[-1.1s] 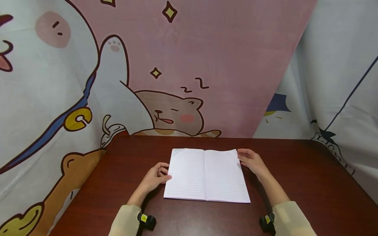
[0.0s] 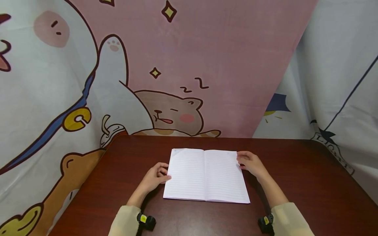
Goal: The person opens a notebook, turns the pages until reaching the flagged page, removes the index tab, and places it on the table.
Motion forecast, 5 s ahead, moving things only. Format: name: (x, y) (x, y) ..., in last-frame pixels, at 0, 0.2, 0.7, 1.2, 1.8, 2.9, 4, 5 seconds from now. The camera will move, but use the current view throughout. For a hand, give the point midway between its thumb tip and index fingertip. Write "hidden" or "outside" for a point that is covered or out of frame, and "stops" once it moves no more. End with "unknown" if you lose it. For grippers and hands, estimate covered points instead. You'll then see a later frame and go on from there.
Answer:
white lined notebook page: (224, 176) (224, 176) (224, 175) (224, 174) (224, 173) (222, 171) (217, 168) (211, 167)
right hand: (242, 157) (243, 157) (243, 161) (242, 160) (240, 157) (237, 149) (231, 148) (218, 155)

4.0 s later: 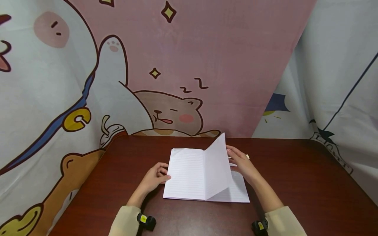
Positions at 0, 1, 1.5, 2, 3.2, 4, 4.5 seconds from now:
white lined notebook page: (217, 168) (211, 166) (206, 166) (196, 167) (186, 174) stops
left hand: (173, 172) (174, 172) (173, 169) (170, 165) (174, 172) stops
right hand: (230, 148) (217, 155) (213, 158) (207, 164) (203, 171) (210, 166) (222, 160)

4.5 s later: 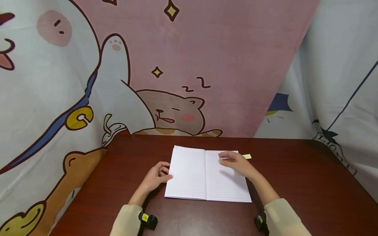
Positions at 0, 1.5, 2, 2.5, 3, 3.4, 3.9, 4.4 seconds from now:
right hand: (224, 160) (241, 160) (242, 158) (254, 158) (255, 160) (256, 160) (254, 161) (253, 156)

